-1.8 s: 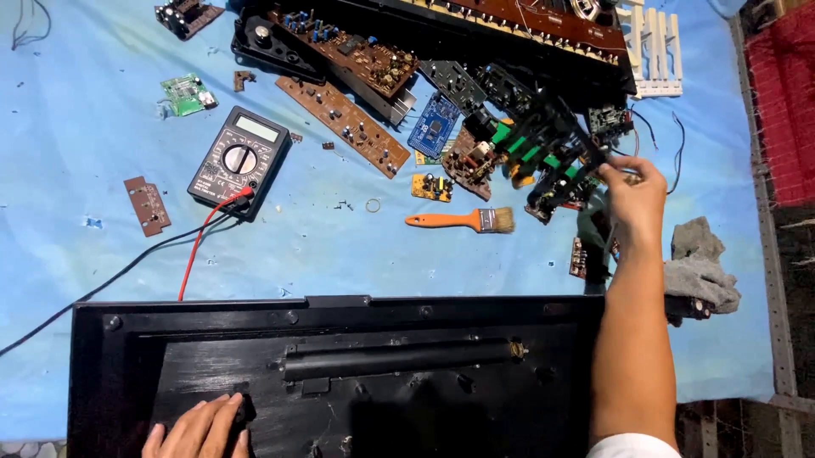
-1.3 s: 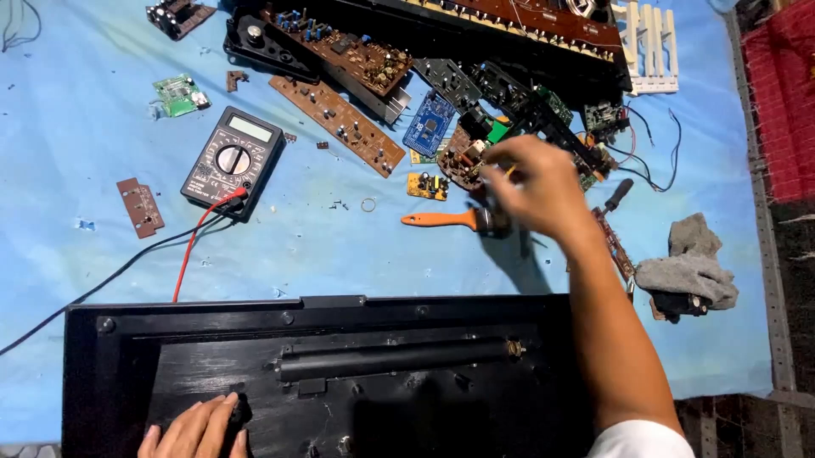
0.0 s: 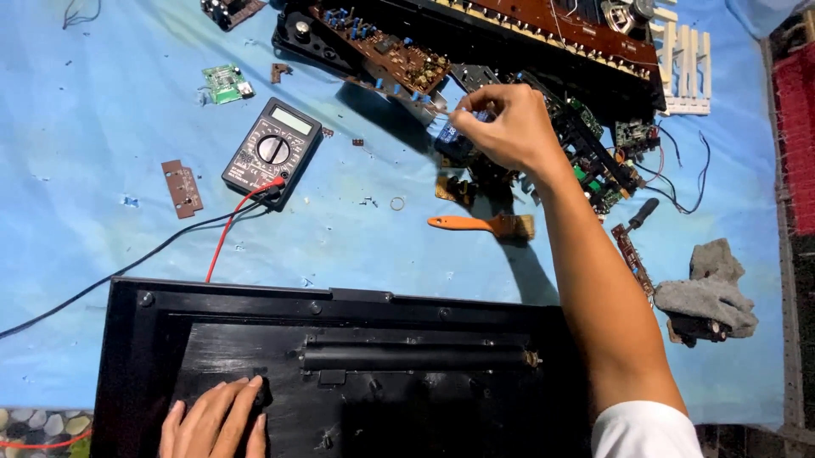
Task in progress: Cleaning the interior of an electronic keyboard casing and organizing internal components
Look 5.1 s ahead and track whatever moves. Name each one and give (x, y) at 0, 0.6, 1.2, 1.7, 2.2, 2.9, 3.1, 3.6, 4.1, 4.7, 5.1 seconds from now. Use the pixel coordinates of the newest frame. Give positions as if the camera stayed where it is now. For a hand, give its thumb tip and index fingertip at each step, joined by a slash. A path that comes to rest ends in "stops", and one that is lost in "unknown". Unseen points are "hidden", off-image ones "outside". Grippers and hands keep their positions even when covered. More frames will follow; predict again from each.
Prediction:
black plastic keyboard casing: (359, 382) (359, 382) (359, 382) (359, 382) (359, 382) (359, 382) (359, 382) (359, 382) (361, 397) (343, 405) (342, 382)
long brown circuit board with green underside: (395, 95) (425, 69) (490, 62) (459, 66) (459, 66) (459, 66) (456, 52) (417, 65) (471, 106) stops
left hand: (258, 409)/(257, 380) (257, 409)/(260, 380) (259, 410)/(259, 378) (256, 411)/(257, 380) (254, 410)/(255, 380) (254, 414)/(253, 378) (252, 414)/(253, 379) (249, 424)/(250, 384) (255, 435)/(229, 386) (396, 425)/(392, 376) (397, 414)/(389, 362)
right hand: (458, 116)/(459, 119) (499, 94)/(489, 103) (535, 92)/(525, 97) (417, 134)/(414, 119) (399, 118)/(403, 113) (436, 97)/(461, 66) (466, 94)/(489, 62) (470, 66)/(477, 46) (682, 289)/(694, 265) (633, 390)/(620, 386) (689, 414)/(671, 397)

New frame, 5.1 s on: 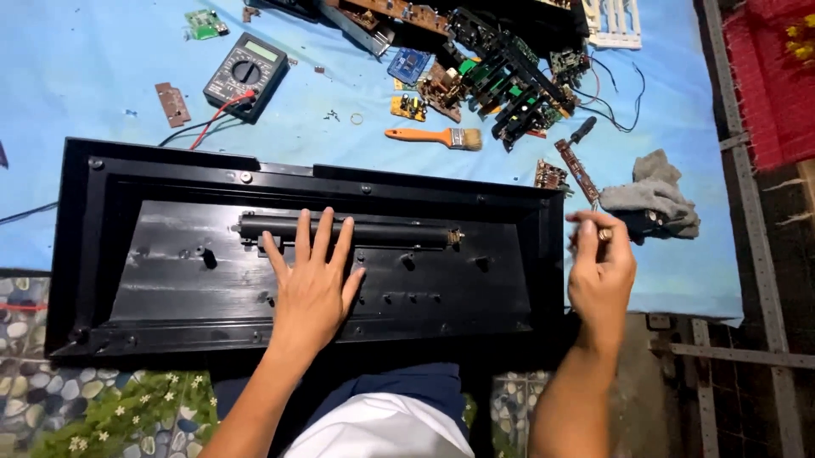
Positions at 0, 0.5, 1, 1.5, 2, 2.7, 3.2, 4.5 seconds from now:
small screwdriver: (596, 232) (451, 194) (447, 200) (443, 199) (433, 200) (438, 206) (436, 214) (434, 217)
left hand: (363, 270)/(351, 223) (362, 267)/(355, 219) (361, 263)/(353, 212) (360, 263)/(353, 213) (359, 263)/(352, 212) (428, 237)/(420, 226) (431, 229)/(413, 227) (426, 219)/(418, 226)
right hand: (590, 224)/(578, 217) (453, 179)/(447, 183) (452, 187)/(449, 193) (439, 191)/(452, 194) (434, 198)/(450, 196) (441, 205)/(448, 197) (436, 206)/(452, 205) (436, 212)/(448, 208)

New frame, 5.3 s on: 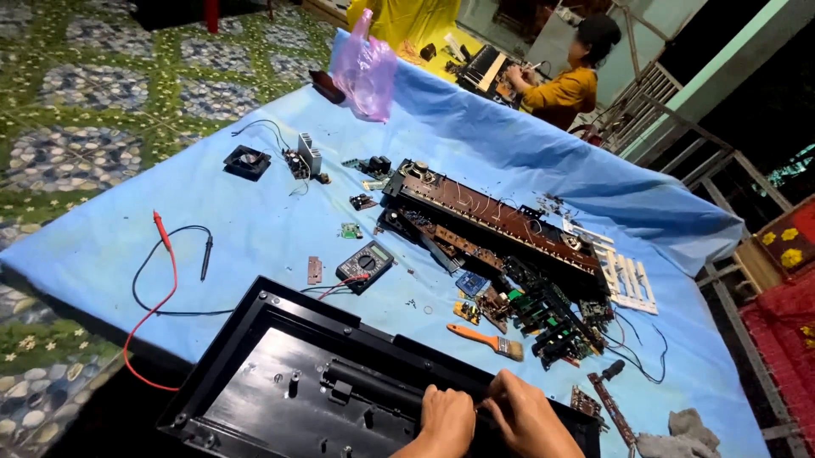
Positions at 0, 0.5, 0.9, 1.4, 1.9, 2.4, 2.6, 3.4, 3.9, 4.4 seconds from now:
left hand: (468, 425)/(465, 426) (470, 426)/(465, 422) (466, 417)/(464, 418) (469, 428)/(466, 423) (469, 425)/(466, 423) (468, 424)/(465, 422) (467, 423)/(464, 421) (470, 424)/(465, 420) (472, 423)/(468, 419) (469, 407)/(463, 405)

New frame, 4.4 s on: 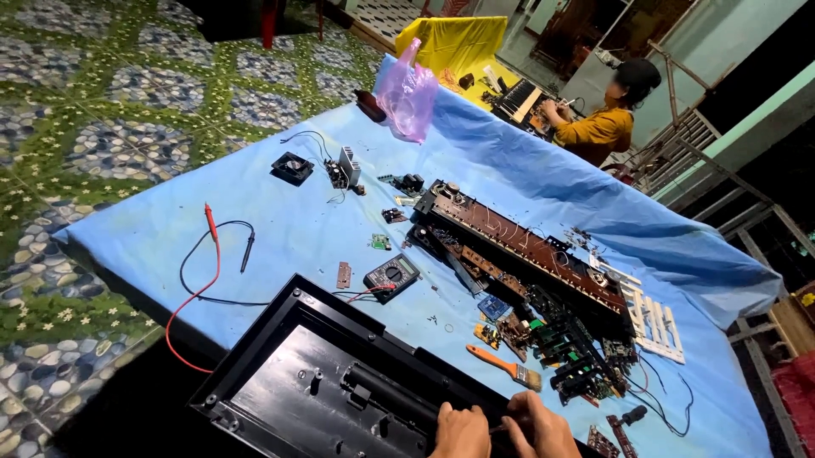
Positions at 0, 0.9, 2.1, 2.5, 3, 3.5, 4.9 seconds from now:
small screwdriver: (502, 426) (506, 423) (548, 412) (548, 420) (552, 432) outside (509, 442)
left hand: (481, 432)/(475, 429) (483, 435)/(473, 438) (435, 298)/(428, 299) (434, 313)/(424, 313) (439, 308)/(425, 321) (453, 360)/(446, 347) (451, 364)/(447, 359)
right hand: (501, 417)/(508, 410) (504, 413)/(511, 411) (549, 408)/(558, 400) (551, 415)/(560, 406) (555, 427)/(566, 419) (534, 453)/(550, 439) (503, 434)/(514, 426)

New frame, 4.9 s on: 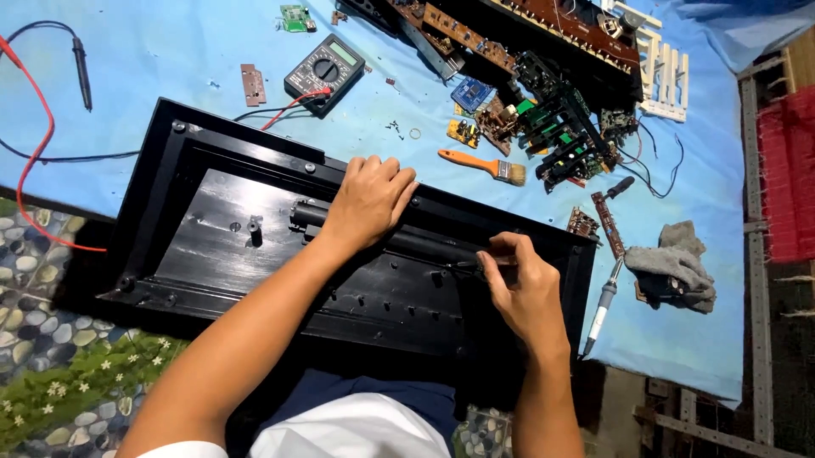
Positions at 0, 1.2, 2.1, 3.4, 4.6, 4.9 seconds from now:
small screwdriver: (486, 262) (470, 261) (471, 262) (474, 261) (480, 259) (520, 278)
right hand: (480, 255)/(493, 245) (476, 263)/(484, 257) (476, 262)/(488, 244) (477, 270)/(483, 244) (488, 259)/(482, 250) (458, 270)/(453, 265)

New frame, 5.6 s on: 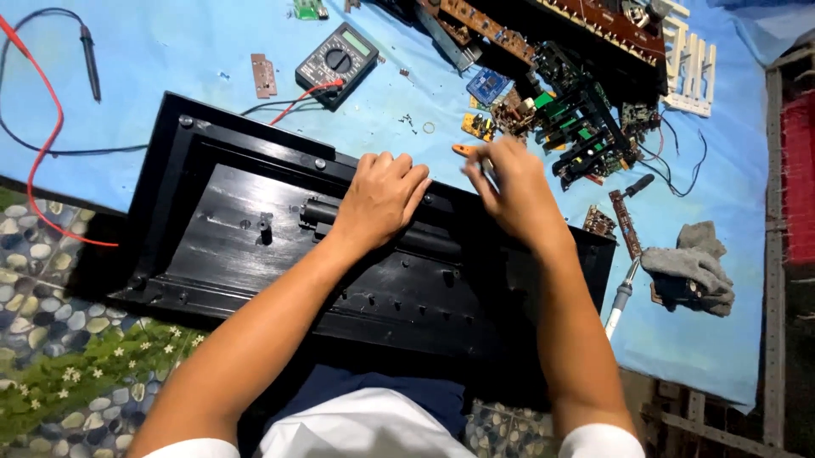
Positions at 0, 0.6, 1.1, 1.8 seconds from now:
long black plastic battery compartment: (407, 237) (407, 237) (407, 237) (455, 181)
left hand: (429, 182)/(424, 174) (427, 178)/(419, 172) (422, 186)/(421, 174) (238, 199)/(220, 156)
right hand: (467, 168)/(472, 164) (425, 126)/(425, 116) (441, 259)/(445, 232) (496, 218)/(504, 193)

